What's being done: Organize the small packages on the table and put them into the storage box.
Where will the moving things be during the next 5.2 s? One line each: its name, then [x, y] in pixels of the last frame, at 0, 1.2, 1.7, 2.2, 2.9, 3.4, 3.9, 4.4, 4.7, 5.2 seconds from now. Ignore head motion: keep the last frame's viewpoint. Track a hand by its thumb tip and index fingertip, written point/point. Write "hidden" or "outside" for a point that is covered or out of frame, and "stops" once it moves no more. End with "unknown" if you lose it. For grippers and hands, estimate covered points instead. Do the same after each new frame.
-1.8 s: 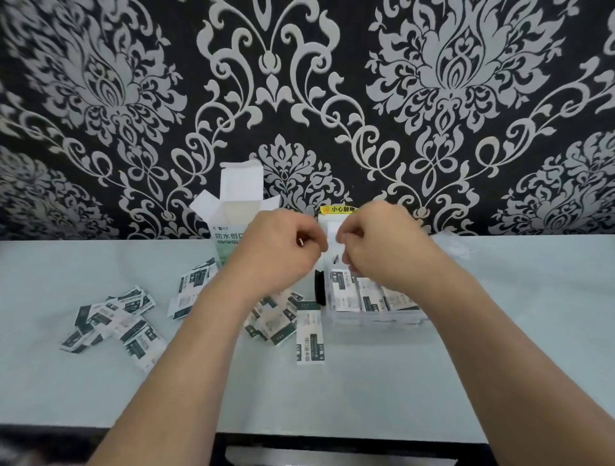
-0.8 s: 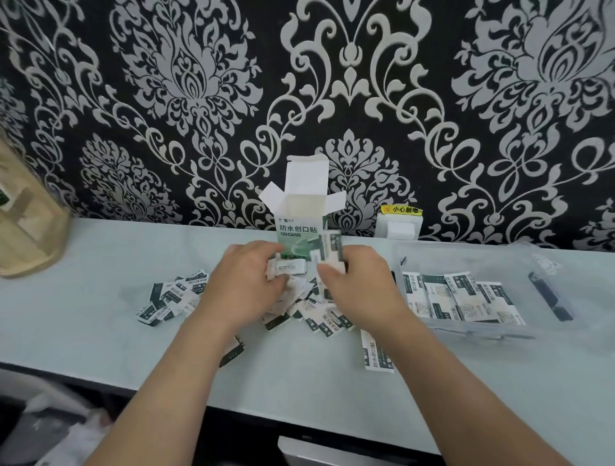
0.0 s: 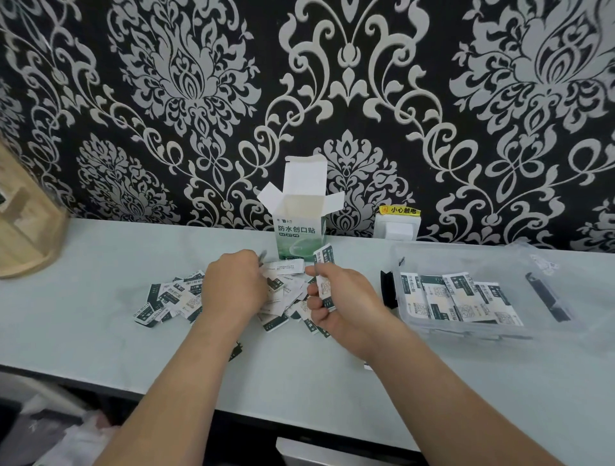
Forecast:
stack of green-and-white bandage packets: [325, 277] [331, 305] [329, 260] [332, 259] [330, 260] [326, 299] [310, 261] [339, 252] [369, 251] [408, 230]
left hand: [251, 271]/[249, 273] [353, 351]/[348, 231] [280, 259]/[270, 233] [293, 273]/[290, 272] [319, 244]/[332, 242] [340, 328]/[362, 236] [310, 244]/[319, 234] [335, 231]/[338, 230] [361, 228]/[361, 228] [424, 204]/[420, 206]
right hand: [313, 275]/[304, 274] [313, 269]/[296, 279] [320, 268]/[316, 272] [321, 267]/[316, 272] [321, 230]/[304, 252] [306, 280]/[294, 283] [314, 284]/[306, 270] [332, 272]/[357, 262] [358, 274]/[391, 266] [424, 258]/[443, 256]

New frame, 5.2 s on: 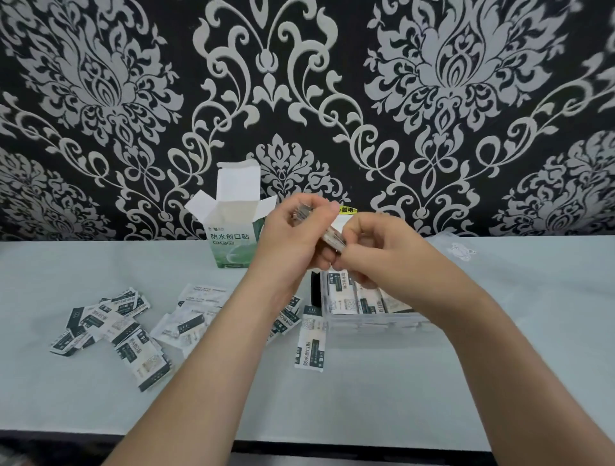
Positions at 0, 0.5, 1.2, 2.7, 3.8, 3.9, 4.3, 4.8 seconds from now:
stack of green-and-white bandage packets: [325, 231] [387, 237] [413, 294] [425, 287] stops
stack of green-and-white bandage packets: hidden hidden hidden hidden [195, 261] [207, 276] [255, 262] [263, 281]
left hand: [337, 205]/[335, 207] [386, 207]/[388, 227] [405, 304]/[410, 286] [344, 252]/[360, 250] [195, 259]/[205, 245] [203, 254]/[205, 244] [240, 321]/[210, 288] [200, 278]/[208, 248]
right hand: [333, 257]/[348, 254] [400, 244]/[416, 245] [437, 277]/[433, 288] [357, 263]/[381, 260] [235, 292]/[244, 262] [210, 273]/[224, 246] [256, 265]/[242, 272] [263, 274]/[247, 271]

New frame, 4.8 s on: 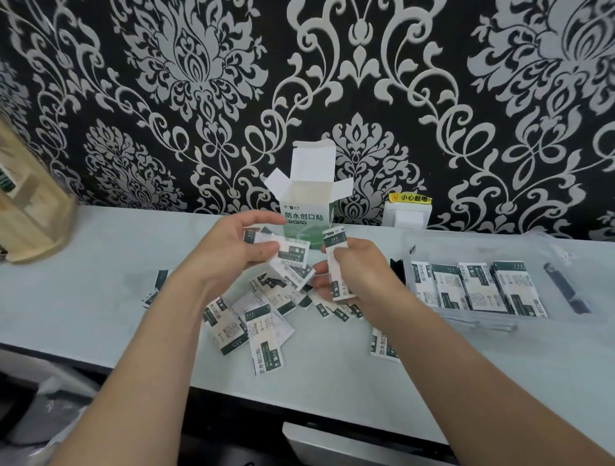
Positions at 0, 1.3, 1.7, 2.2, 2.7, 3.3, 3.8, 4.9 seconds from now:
stack of green-and-white bandage packets: [337, 263] [312, 270] [303, 263] [319, 267] [327, 282] [339, 256] [448, 246] [424, 284]
left hand: [279, 254]/[289, 225] [273, 256]/[270, 233] [281, 257]/[292, 235] [243, 179]/[246, 173] [344, 307]/[351, 212] [323, 249]/[338, 237] [419, 229]/[445, 220] [409, 234]/[420, 218]
right hand: [338, 256]/[321, 252] [298, 250]/[290, 271] [292, 269]/[289, 276] [310, 248]/[289, 258] [309, 267]/[294, 267] [343, 267]/[313, 260] [433, 242]/[432, 246] [431, 265]/[434, 254]

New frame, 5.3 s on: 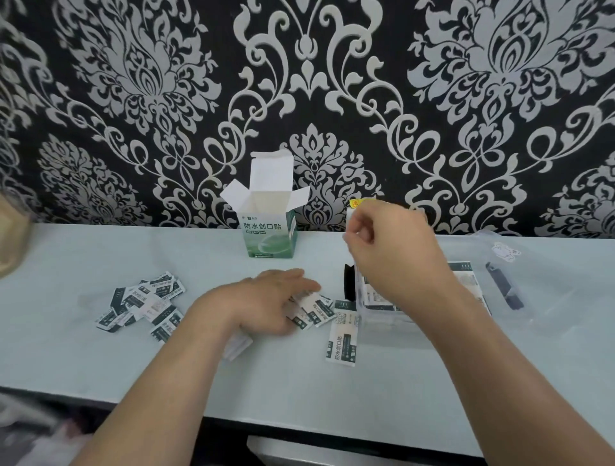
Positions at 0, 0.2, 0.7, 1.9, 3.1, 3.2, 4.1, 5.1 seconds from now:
stack of green-and-white bandage packets: [309, 307] [278, 298] [264, 292] [276, 268] [285, 275] [289, 282] [331, 227] [358, 266]
left hand: [290, 322]/[320, 287] [277, 304]/[293, 302] [246, 286]/[260, 269] [247, 297]/[242, 252] [310, 309]/[298, 204] [319, 320]/[313, 211] [310, 222]/[322, 214] [346, 193]/[341, 221]
right hand: [354, 228]/[349, 235] [290, 288]/[283, 270] [281, 313]/[293, 300] [277, 261]/[263, 268] [268, 254]/[256, 261] [274, 268]/[260, 268] [340, 238]/[324, 232] [343, 249]/[342, 258]

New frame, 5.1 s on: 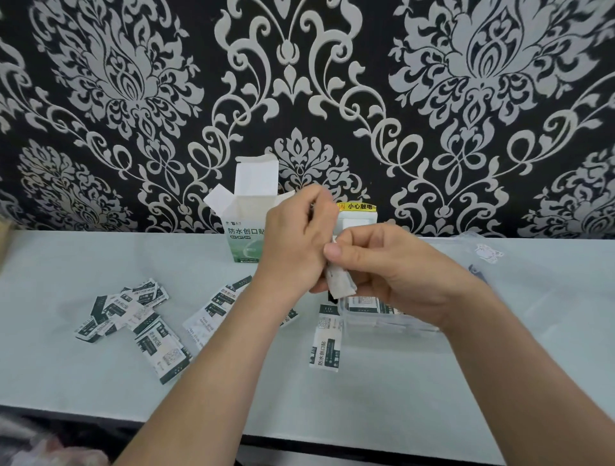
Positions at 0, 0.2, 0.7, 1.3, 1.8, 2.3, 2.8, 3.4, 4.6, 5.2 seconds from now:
stack of green-and-white bandage packets: [337, 272] [358, 243] [375, 246] [388, 286] [380, 287] [391, 291] [392, 294] hidden [394, 281] [394, 281]
bunch of green-and-white bandage packets: [327, 338] [327, 338] [327, 338] [327, 338] [327, 338] [327, 338] [327, 338] [329, 337] [252, 300] [251, 276]
left hand: [325, 198]/[321, 226] [348, 180]/[351, 188] [406, 274]/[400, 219] [365, 285]/[375, 296] [357, 289]/[364, 302] [372, 286]/[397, 309] [356, 278]/[404, 302] [342, 361]/[338, 306] [254, 313]/[242, 265] [242, 278]/[247, 256]
right hand: [320, 255]/[322, 263] [347, 231]/[345, 242] [360, 233]/[356, 245] [385, 281]/[402, 272] [376, 276]/[393, 272] [410, 275]/[393, 284] [413, 271]/[399, 286] [330, 309]/[321, 277] [262, 308]/[262, 291] [259, 278]/[256, 290]

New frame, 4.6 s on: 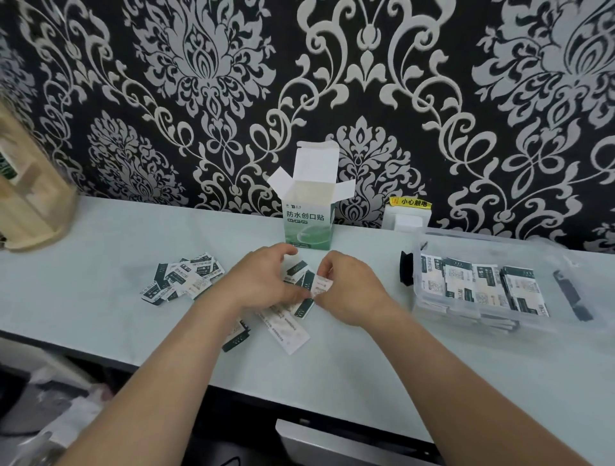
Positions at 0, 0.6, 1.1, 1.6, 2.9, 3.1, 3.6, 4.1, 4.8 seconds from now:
bunch of green-and-white bandage packets: [309, 283] [314, 259] [322, 274] [333, 266] [325, 258] [336, 244] [347, 252] [403, 230] [399, 218]
left hand: [309, 296]/[297, 248] [301, 261]/[309, 240] [301, 309]/[280, 267] [296, 302]/[290, 276] [315, 198]/[333, 216] [328, 170]/[346, 202] [324, 178]/[322, 217] [420, 277]/[423, 165] [392, 209]/[408, 185]
right hand: [316, 292]/[318, 276] [317, 262]/[314, 274] [327, 269]/[324, 281] [330, 264]/[321, 264] [316, 218]/[304, 265] [331, 203]/[316, 252] [344, 200]/[316, 235] [391, 185]/[362, 205] [416, 247]/[389, 216]

